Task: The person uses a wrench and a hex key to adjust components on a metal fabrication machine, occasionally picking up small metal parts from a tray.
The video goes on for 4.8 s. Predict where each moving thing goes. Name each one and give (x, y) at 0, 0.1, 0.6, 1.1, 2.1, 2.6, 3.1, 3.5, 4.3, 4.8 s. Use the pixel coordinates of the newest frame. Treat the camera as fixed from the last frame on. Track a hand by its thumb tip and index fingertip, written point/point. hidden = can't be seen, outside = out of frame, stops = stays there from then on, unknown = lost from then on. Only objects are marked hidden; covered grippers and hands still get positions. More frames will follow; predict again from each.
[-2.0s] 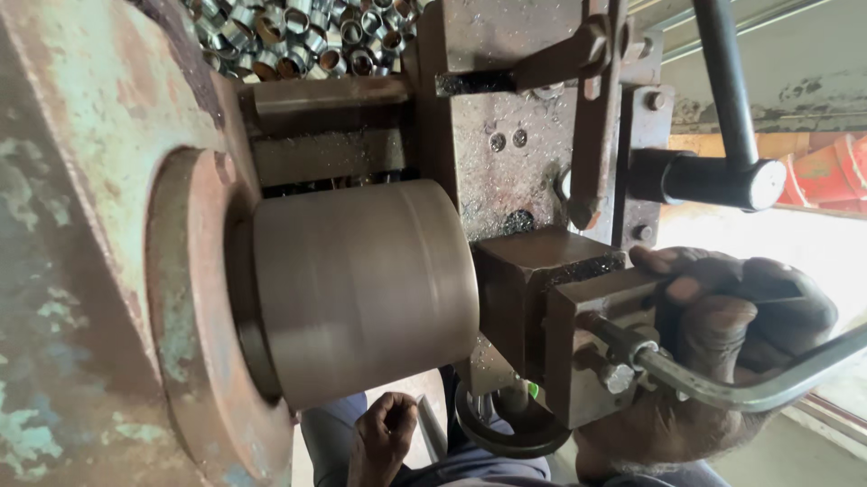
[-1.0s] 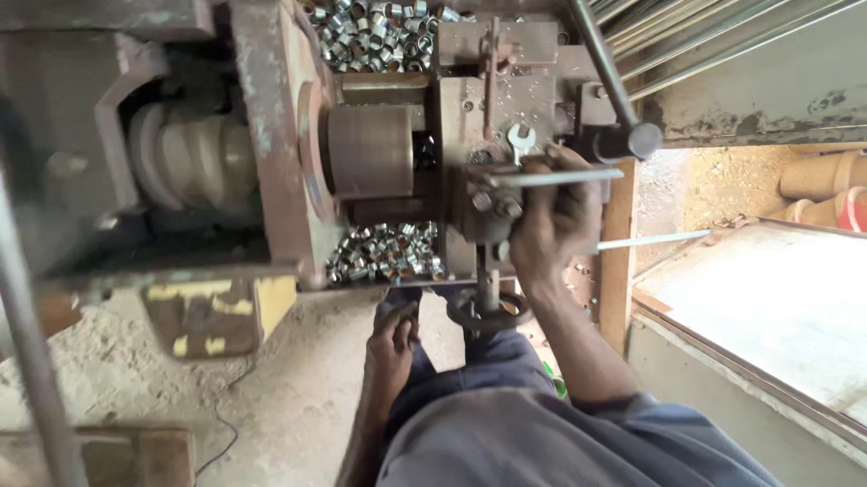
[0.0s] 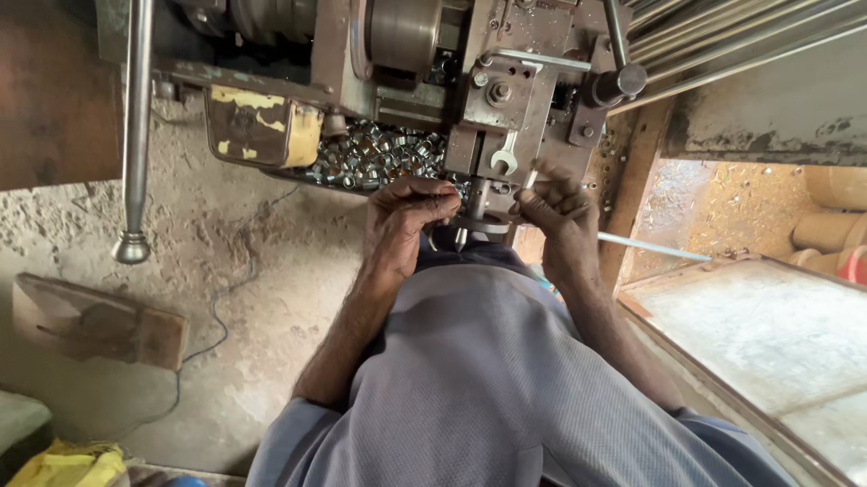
small flat metal strip: (530, 180) (528, 187) (577, 130) (534, 54) hidden hidden hidden hidden hidden hidden
left hand: (447, 198)/(441, 185) (449, 196)/(444, 181) (442, 151)/(446, 144) (461, 109)/(462, 100) (469, 96)/(476, 88) (473, 102)/(477, 94) (471, 107)/(474, 91) (469, 108)/(476, 87) (473, 124)/(478, 96) (477, 132)/(480, 70)
right hand: (527, 195)/(536, 170) (528, 192)/(541, 164) (577, 137)/(589, 116) (542, 54)/(555, 45) (494, 63)/(487, 46) (491, 71)/(486, 61) (492, 73)/(487, 71) (489, 77)/(484, 70) (492, 81)/(484, 69) (492, 77)/(492, 72)

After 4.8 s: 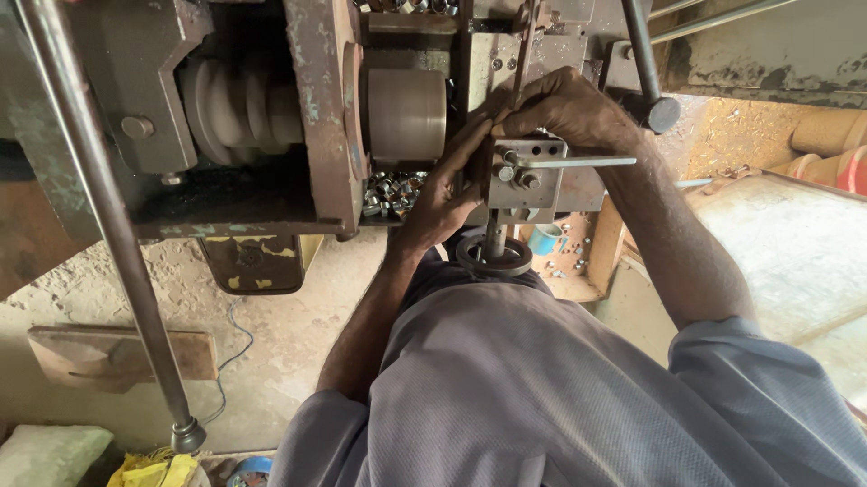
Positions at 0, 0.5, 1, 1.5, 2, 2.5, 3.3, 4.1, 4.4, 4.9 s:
L-shaped steel hex key: (574, 162) (574, 162) (565, 167) (492, 189) (519, 81) (523, 202) (521, 109) (467, 173) (499, 165) (551, 153)
left hand: (490, 190)/(487, 125) (489, 185)/(486, 123) (490, 190)/(490, 126) (496, 185)/(490, 126) (486, 188)/(486, 137) (491, 183)/(489, 124) (483, 185)/(480, 129) (491, 182)/(486, 127) (479, 190)/(475, 152) (488, 182)/(482, 124)
right hand: (502, 130)/(499, 118) (558, 117)/(552, 121) (593, 189)/(596, 177) (452, 243)/(454, 216) (526, 24)/(519, 3) (501, 248)/(518, 238) (525, 13)/(520, 6) (424, 199)/(422, 179) (461, 57)/(454, 43) (582, 127)/(587, 120)

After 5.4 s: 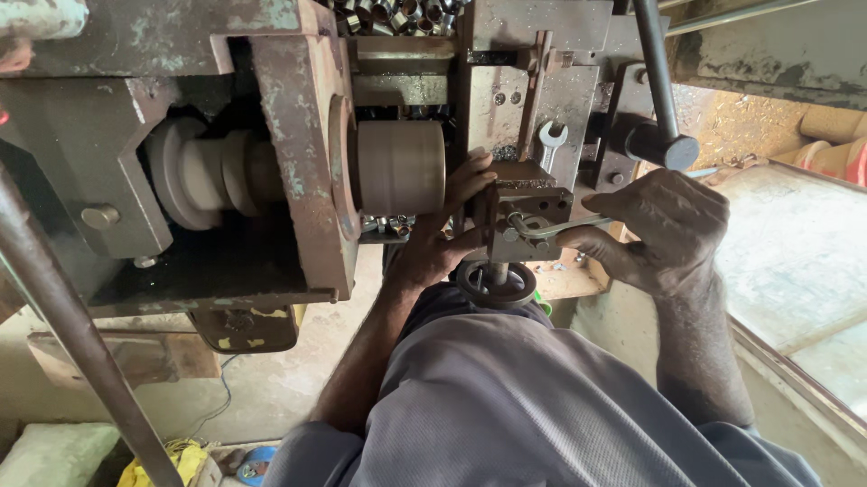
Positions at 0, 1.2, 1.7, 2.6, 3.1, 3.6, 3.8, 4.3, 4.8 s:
L-shaped steel hex key: (566, 226) (549, 242) (554, 246) (575, 225) (569, 213) (573, 222) (559, 235) (547, 241) (541, 243)
right hand: (562, 238)/(593, 203) (534, 255)/(571, 248) (533, 254)/(569, 236) (714, 188)/(643, 179) (678, 159)/(626, 155) (646, 190)/(599, 183) (554, 246)/(568, 233) (523, 245)/(554, 228) (522, 241)/(560, 232)

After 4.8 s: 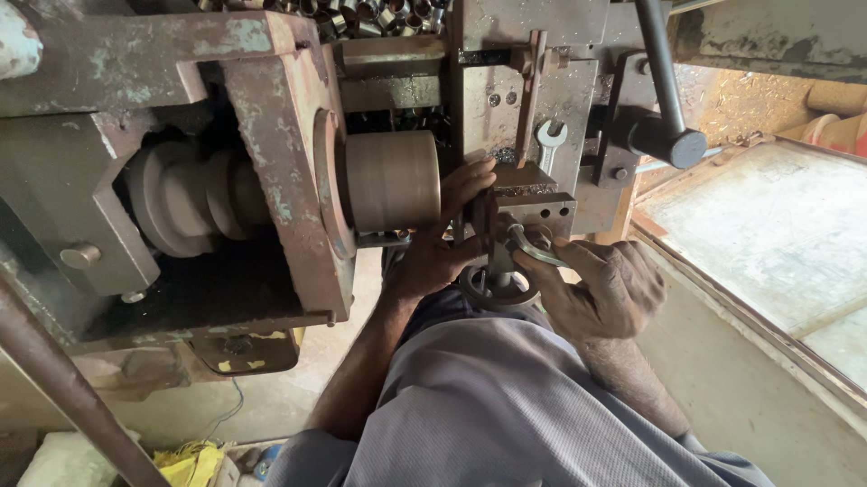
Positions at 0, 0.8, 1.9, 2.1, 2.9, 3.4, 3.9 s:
L-shaped steel hex key: (542, 254) (541, 257) (534, 233) (504, 231) (473, 229) hidden hidden
left hand: (502, 244)/(494, 178) (492, 244)/(482, 184) (467, 244)/(454, 205) (419, 303)/(410, 280) (437, 392)/(437, 378) (374, 391)/(382, 377) (263, 407)/(273, 389)
right hand: (522, 252)/(562, 242) (511, 265)/(566, 252) (519, 238)/(556, 240) (532, 231)/(547, 224) (508, 220)/(513, 207) (504, 131)/(544, 121) (490, 115)/(532, 96)

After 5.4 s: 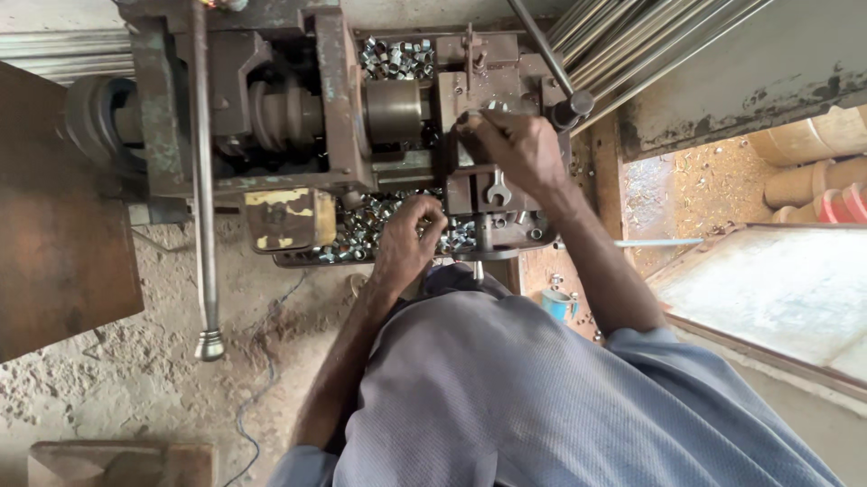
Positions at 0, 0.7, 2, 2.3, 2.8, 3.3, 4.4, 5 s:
L-shaped steel hex key: hidden (552, 172) hidden hidden (527, 175) stops
double open-ended steel wrench: (497, 165) (497, 165) (506, 151) (518, 154) (502, 178) (488, 159) (452, 172) (420, 170)
left hand: (448, 220)/(439, 216) (469, 137)/(460, 129) (462, 135)/(460, 127) (463, 138)/(461, 127) (444, 155)/(444, 115) (450, 161)/(442, 113) (442, 156)/(435, 111) (420, 158)/(432, 118)
right hand: (481, 123)/(483, 131) (553, 178)/(554, 174) (510, 180)/(524, 160) (525, 188)/(527, 166) (516, 195)/(512, 208) (504, 175)/(499, 179) (443, 180)/(442, 202) (386, 177)/(396, 191)

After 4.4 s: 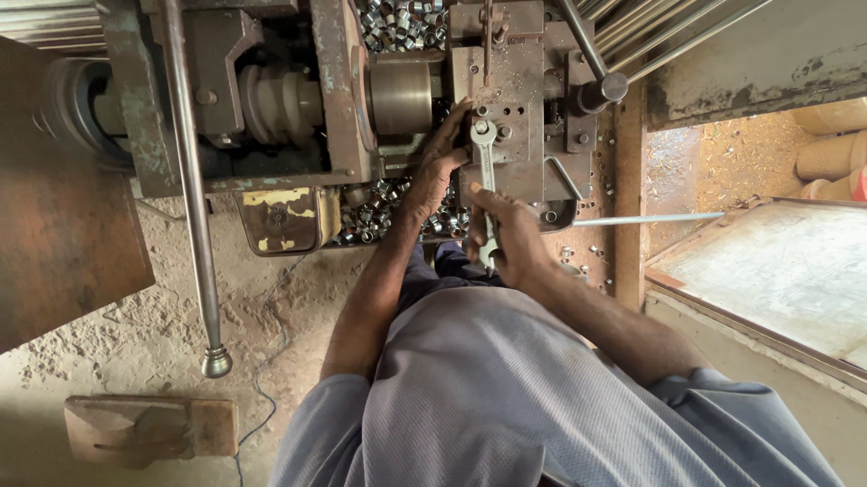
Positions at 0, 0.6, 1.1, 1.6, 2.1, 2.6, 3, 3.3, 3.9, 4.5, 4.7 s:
double open-ended steel wrench: (488, 187) (451, 182) (446, 206) (503, 177) (491, 185) (464, 183) (464, 180) (462, 181) (601, 201) (575, 181) (576, 186)
left hand: (474, 155)/(467, 101) (450, 160)/(464, 111) (466, 148)/(462, 102) (470, 147)/(465, 97) (473, 149)/(467, 97) (476, 150)/(468, 100) (476, 156)/(471, 106) (475, 157)/(474, 103) (415, 224)/(416, 204) (248, 330)/(234, 317) (197, 325)/(143, 321)
right hand: (476, 189)/(473, 214) (413, 185)/(424, 202) (448, 212)/(448, 248) (510, 167)/(509, 208) (496, 180)/(488, 213) (470, 182)/(450, 208) (464, 183)/(446, 211) (461, 179)/(441, 202) (587, 214)/(582, 207) (570, 187)/(582, 183) (575, 204)/(586, 196)

